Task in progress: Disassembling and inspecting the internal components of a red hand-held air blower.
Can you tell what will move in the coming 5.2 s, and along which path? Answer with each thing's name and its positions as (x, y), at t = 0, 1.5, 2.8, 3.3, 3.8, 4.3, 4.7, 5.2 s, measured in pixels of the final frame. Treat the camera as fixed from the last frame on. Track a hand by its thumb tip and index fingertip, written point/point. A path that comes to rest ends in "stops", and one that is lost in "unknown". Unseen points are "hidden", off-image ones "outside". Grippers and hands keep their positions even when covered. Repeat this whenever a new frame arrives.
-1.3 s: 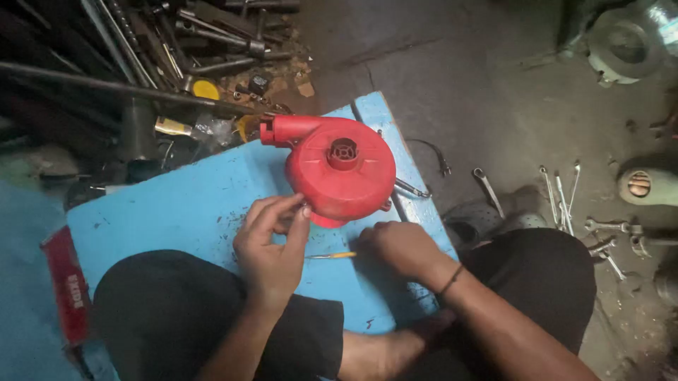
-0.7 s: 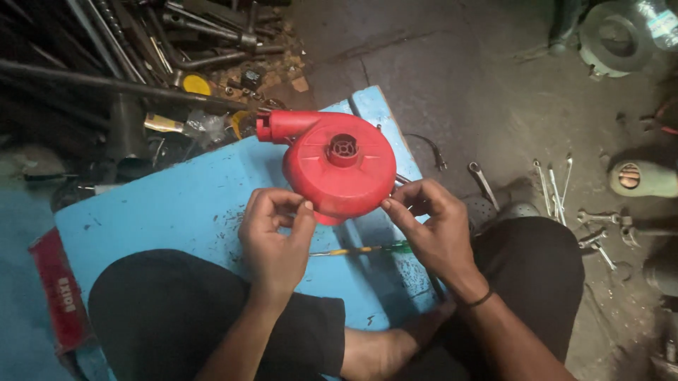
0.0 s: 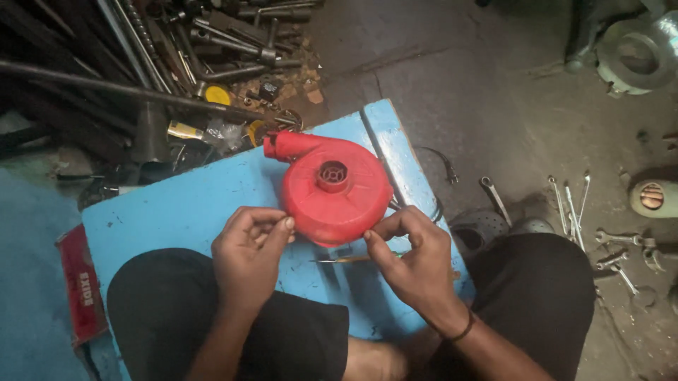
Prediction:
red blower housing cover: (333, 188) (348, 185) (342, 183) (341, 185) (345, 185) stops
left hand: (287, 222)/(283, 216) (317, 224)/(310, 220) (308, 226)/(305, 215) (312, 223)/(302, 220) (315, 225)/(305, 218) (319, 221)/(307, 219) (311, 216)/(302, 217) (291, 158)/(288, 158)
right hand: (371, 232)/(383, 234) (395, 222)/(403, 220) (392, 218)/(395, 210) (388, 222)/(396, 215) (392, 221)/(399, 212) (393, 220)/(401, 204) (416, 205)/(416, 200) (390, 143)/(389, 146)

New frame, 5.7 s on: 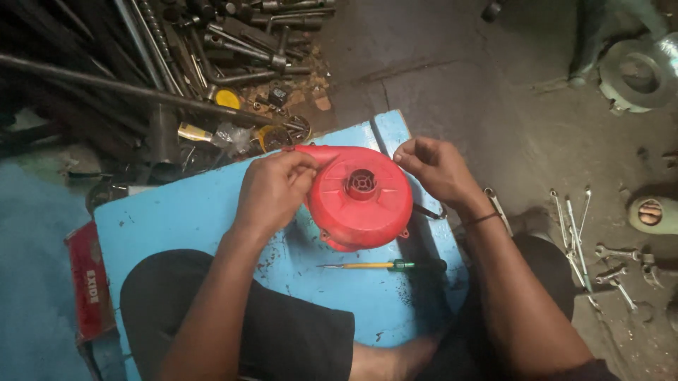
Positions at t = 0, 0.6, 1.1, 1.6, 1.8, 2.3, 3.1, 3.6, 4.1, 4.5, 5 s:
left hand: (310, 172)/(312, 163) (313, 172)/(319, 161) (303, 175)/(319, 169) (307, 181)/(322, 174) (304, 184)/(315, 178) (306, 185)/(315, 178) (310, 184)/(318, 178) (304, 187)/(319, 175) (305, 184)/(315, 176) (311, 161)/(307, 157) (240, 160)/(252, 172)
right hand: (398, 157)/(397, 160) (402, 166)/(404, 168) (405, 167)/(402, 166) (406, 167)/(403, 170) (406, 164)/(402, 167) (404, 167)/(398, 168) (404, 165)/(400, 165) (402, 164)/(399, 168) (421, 144)/(412, 153) (443, 135)/(444, 156) (332, 133)/(348, 135)

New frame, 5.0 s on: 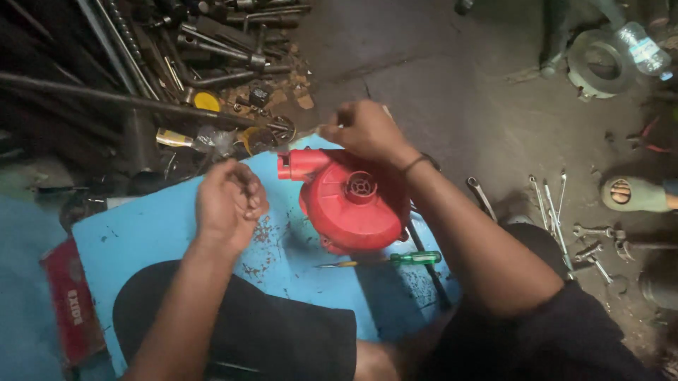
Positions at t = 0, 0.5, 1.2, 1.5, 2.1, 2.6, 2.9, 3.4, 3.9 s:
left hand: (231, 163)/(244, 174) (278, 166)/(277, 176) (279, 167)/(279, 176) (279, 167)/(277, 176) (278, 168)/(277, 176) (276, 165)/(280, 177) (276, 166)/(277, 177) stops
right hand: (323, 132)/(338, 134) (314, 144)/(332, 132) (313, 144)/(324, 136) (317, 140)/(323, 131) (312, 150)/(329, 148) (311, 147)/(315, 136) (313, 147)/(318, 145) (313, 148)/(311, 139) (307, 152)/(277, 124)

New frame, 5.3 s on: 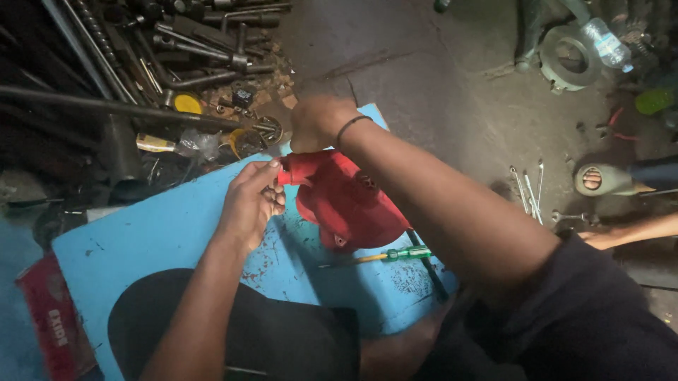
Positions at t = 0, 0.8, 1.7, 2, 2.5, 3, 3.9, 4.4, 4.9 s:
red blower housing cover: (355, 195) (357, 194) (356, 196) (363, 185) (363, 185) (363, 185) (363, 185) (363, 185) (359, 180)
left hand: (273, 163)/(276, 172) (271, 160)/(276, 169) (264, 157)/(273, 170) (247, 164)/(264, 182) (253, 180)/(279, 185) (279, 208)/(278, 211) (277, 216)/(287, 207) (258, 197)/(262, 181) (276, 200)/(268, 179)
right hand: (308, 145)/(311, 140) (306, 147)/(321, 144) (304, 142)/(319, 141) (277, 158)/(279, 156) (279, 202)/(254, 191) (431, 174)/(428, 169) (407, 180)/(403, 176) (404, 162)/(404, 154) (360, 174)/(371, 135)

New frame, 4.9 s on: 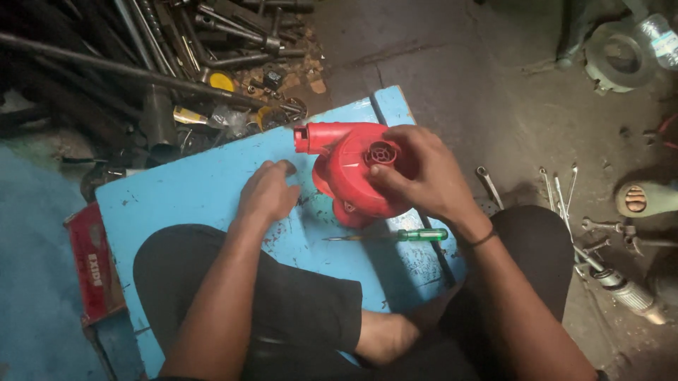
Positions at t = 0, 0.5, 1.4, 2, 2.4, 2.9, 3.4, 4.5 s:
red blower housing cover: (373, 167) (404, 128) (248, 181) (271, 173) (313, 171) (242, 140) (219, 147) (213, 151)
left hand: (296, 189)/(290, 169) (299, 183)/(287, 170) (183, 148)/(207, 134) (207, 149)/(239, 130) (252, 147)/(280, 130) (141, 120)/(186, 102) (130, 131)/(167, 119) (134, 142)/(166, 128)
right hand: (378, 167)/(392, 129) (419, 130)/(418, 112) (329, 164)/(299, 164) (313, 189)/(325, 138) (299, 203)/(303, 152) (421, 133)/(428, 124) (362, 189)/(377, 133) (575, 224)/(646, 123)

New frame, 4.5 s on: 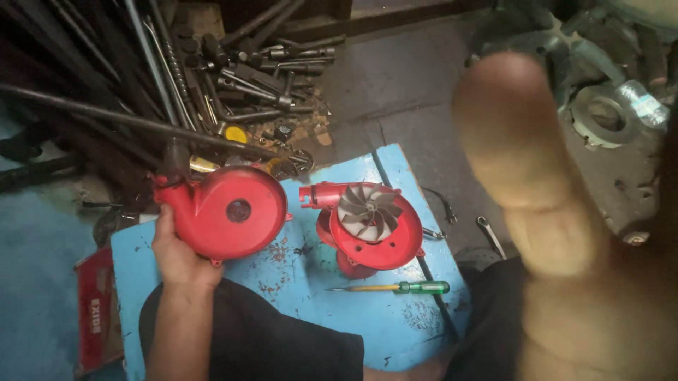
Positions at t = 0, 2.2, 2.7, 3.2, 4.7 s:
red blower housing cover: (230, 212) (235, 211) (233, 215) (237, 213) (235, 232)
left hand: (160, 203)/(189, 189) (166, 200)/(192, 182) (169, 199)/(199, 190) (172, 200)/(196, 187) (207, 224)/(194, 225)

